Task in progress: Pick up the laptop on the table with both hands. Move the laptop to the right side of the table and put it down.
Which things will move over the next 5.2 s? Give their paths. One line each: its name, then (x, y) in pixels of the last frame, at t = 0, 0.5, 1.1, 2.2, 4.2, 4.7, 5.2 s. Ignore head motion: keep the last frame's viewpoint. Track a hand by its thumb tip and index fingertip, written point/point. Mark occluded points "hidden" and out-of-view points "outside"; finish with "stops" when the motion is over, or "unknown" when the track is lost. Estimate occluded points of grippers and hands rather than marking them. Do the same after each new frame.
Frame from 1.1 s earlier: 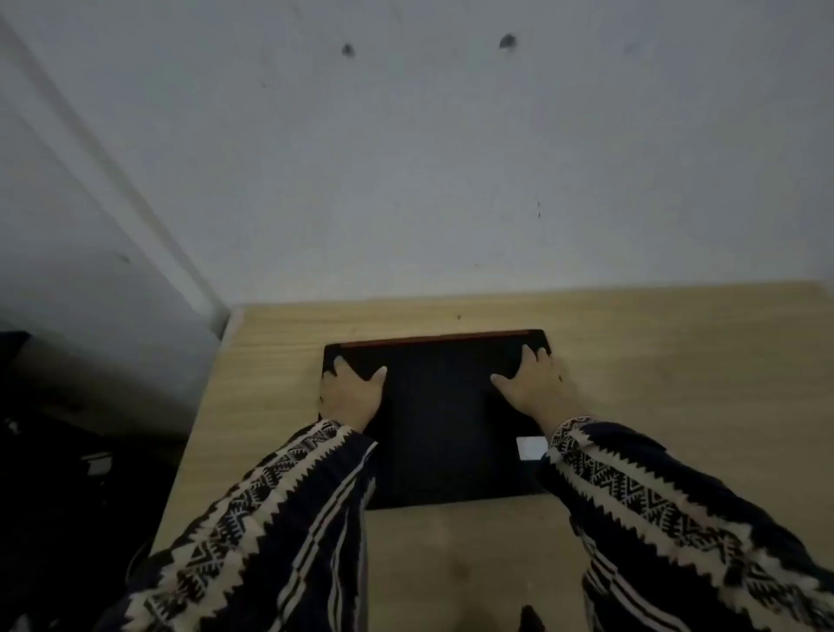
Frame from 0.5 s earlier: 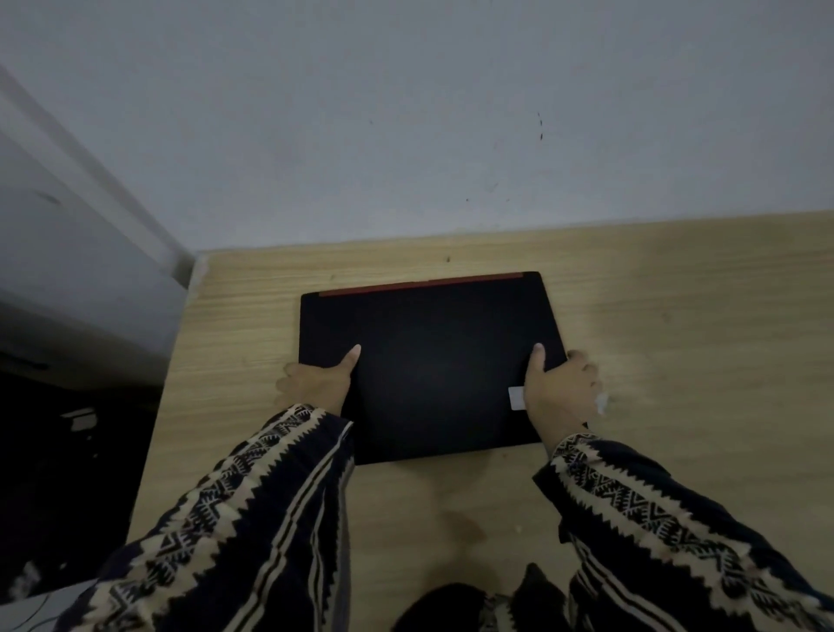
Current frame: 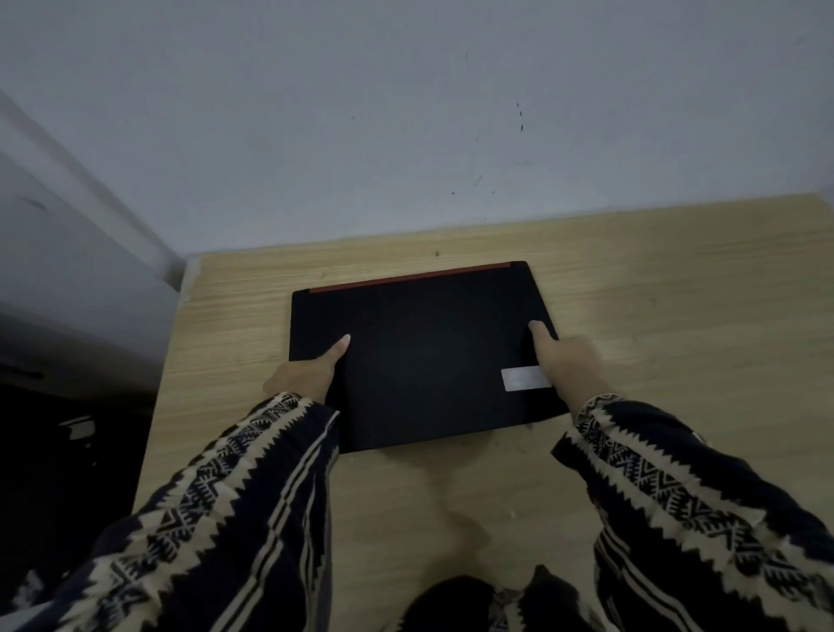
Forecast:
black laptop with red trim: (422, 353) (419, 358) (418, 332) (483, 321) (733, 273) (776, 261) (779, 254)
left hand: (347, 335)/(319, 376) (325, 328)/(309, 380) (294, 295)/(301, 350) (362, 311)/(357, 334) (648, 278)/(634, 300) (693, 262)/(677, 281) (688, 263)/(664, 287)
right hand: (532, 324)/(540, 361) (536, 338)/(544, 380) (540, 317)/(541, 337) (615, 320)/(611, 345) unknown

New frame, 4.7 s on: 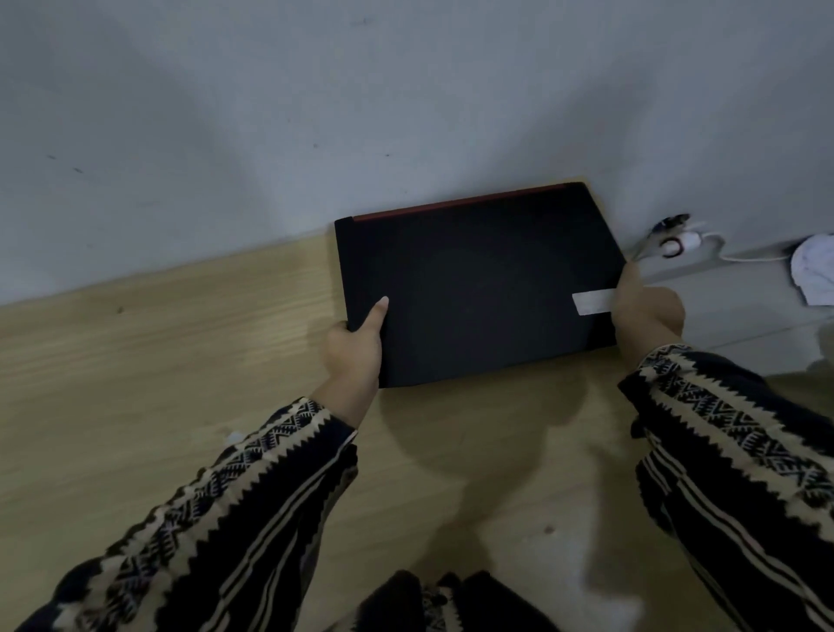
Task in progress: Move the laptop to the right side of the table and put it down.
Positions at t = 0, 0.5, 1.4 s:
black laptop with red trim: (483, 283) (496, 271) (494, 273)
right hand: (640, 263)/(638, 296) (632, 241)/(635, 284) (616, 250)/(649, 266)

